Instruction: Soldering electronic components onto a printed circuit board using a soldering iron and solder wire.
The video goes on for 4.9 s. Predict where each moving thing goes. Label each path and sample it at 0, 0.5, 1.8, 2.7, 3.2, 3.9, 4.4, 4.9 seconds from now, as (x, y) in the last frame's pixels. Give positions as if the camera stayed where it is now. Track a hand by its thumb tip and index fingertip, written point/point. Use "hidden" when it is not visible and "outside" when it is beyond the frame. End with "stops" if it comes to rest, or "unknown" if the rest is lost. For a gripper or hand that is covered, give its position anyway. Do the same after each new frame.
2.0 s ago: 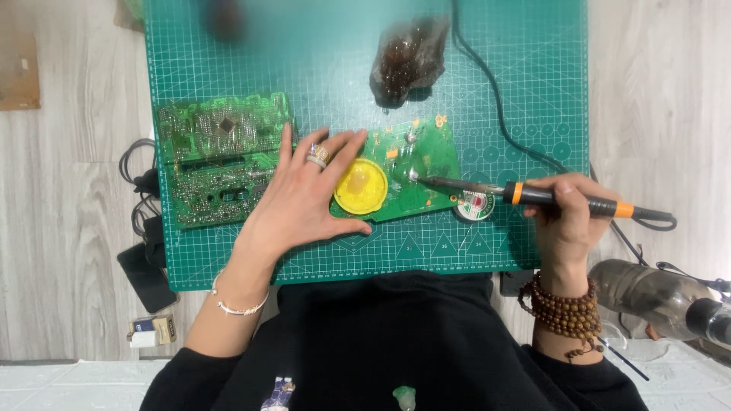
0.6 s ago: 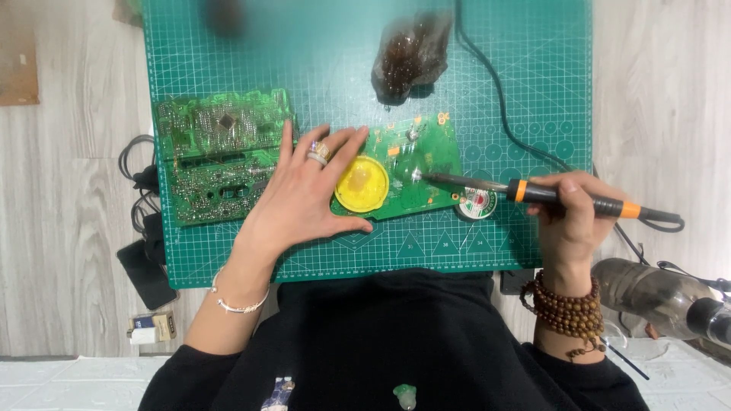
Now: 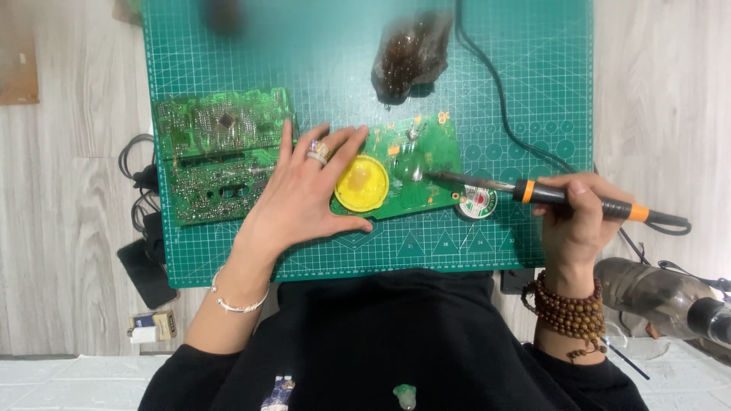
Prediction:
black and orange soldering iron: (547, 195) (537, 197) (539, 197) (536, 197) (536, 199) (537, 199) (533, 195) (530, 192)
right hand: (576, 184)/(548, 186) (565, 183)/(538, 185) (565, 184)/(539, 186) (564, 186)/(536, 186) (564, 186)/(536, 186) (564, 187)/(536, 189) (559, 183)/(531, 183) (557, 178)/(531, 181)

